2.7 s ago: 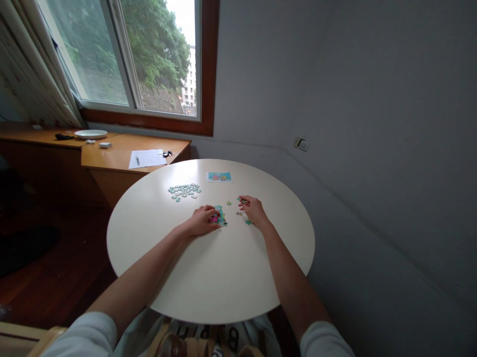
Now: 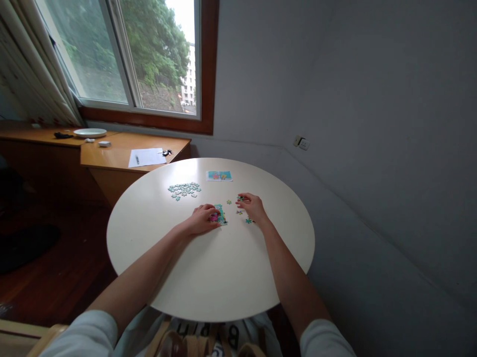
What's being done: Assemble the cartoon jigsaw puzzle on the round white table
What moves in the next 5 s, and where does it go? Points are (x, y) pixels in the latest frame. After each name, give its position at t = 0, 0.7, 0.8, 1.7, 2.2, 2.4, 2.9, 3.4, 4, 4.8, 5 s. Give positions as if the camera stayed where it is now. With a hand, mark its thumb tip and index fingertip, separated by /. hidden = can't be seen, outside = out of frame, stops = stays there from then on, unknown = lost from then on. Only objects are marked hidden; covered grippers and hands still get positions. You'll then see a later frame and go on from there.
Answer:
left hand: (219, 224)/(220, 213) (220, 225)/(220, 213) (220, 224)/(220, 213) (219, 224)/(220, 213) (219, 224)/(221, 213) (219, 225)/(220, 213) (219, 225)/(220, 212) (219, 225)/(220, 212) (219, 225)/(220, 213) (203, 209)/(210, 212) (203, 209)/(209, 212)
right hand: (236, 202)/(237, 197) (236, 196)/(236, 196) (238, 196)/(236, 195) (239, 197)/(239, 197) (241, 205)/(235, 204) (243, 204)/(237, 204) (241, 207)/(237, 204) (240, 207)/(239, 206) (241, 205)/(236, 205) (244, 203)/(238, 202) (250, 200)/(245, 198)

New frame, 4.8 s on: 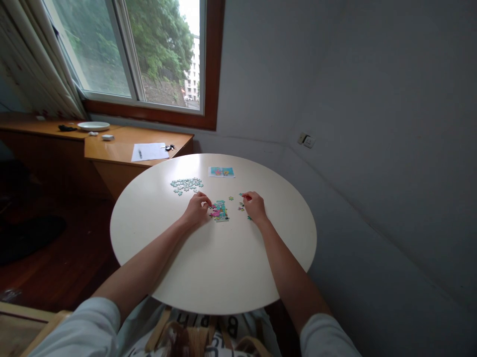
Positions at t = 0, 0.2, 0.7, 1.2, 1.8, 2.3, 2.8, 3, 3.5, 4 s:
right hand: (246, 199)/(240, 198) (253, 196)/(248, 194) (269, 199)/(262, 196) (267, 203)/(265, 201) (255, 200)/(250, 198) (242, 200)/(239, 195) (246, 200)/(241, 201) (247, 202)/(244, 202) stops

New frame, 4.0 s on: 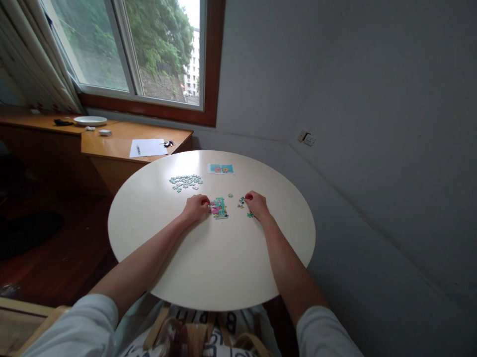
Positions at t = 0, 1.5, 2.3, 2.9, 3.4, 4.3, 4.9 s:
small teal jigsaw piece: (244, 198) (231, 196) (222, 200) (222, 200) (222, 200) (216, 191) (215, 194)
left hand: (204, 204)/(210, 206) (207, 200)/(213, 200) (219, 206)/(221, 201) (220, 205)/(221, 201) (219, 206)/(221, 202) (214, 195)/(215, 191) (213, 196)/(213, 194)
right hand: (245, 200)/(244, 199) (230, 192)/(235, 196) (220, 200)/(225, 202) stops

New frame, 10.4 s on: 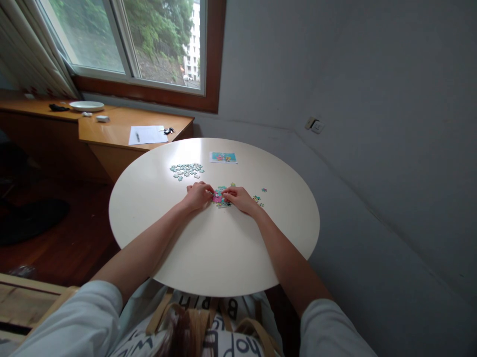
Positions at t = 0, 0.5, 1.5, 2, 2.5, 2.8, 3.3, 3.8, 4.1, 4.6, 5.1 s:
left hand: (211, 195)/(214, 195) (210, 190)/(214, 191) (213, 196)/(218, 200) (212, 193)/(217, 196) (210, 185)/(215, 187) (216, 198)/(220, 199) (214, 195)/(218, 197) stops
right hand: (223, 195)/(221, 196) (223, 195)/(221, 196) (222, 195)/(221, 196) (223, 195)/(221, 196) (227, 188)/(226, 190) stops

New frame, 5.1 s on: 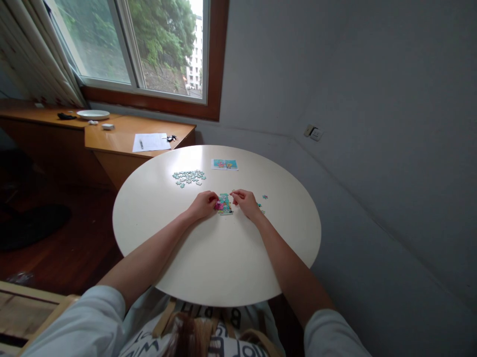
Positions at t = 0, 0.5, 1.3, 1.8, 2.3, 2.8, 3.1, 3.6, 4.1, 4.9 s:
right hand: (230, 193)/(229, 196) (231, 193)/(231, 196) (232, 194)/(231, 197) (230, 194)/(230, 197) (230, 195)/(230, 197) (230, 195)/(230, 198) (229, 195)/(230, 198) (230, 195)/(230, 197) (250, 185)/(249, 187) (248, 203)/(250, 201)

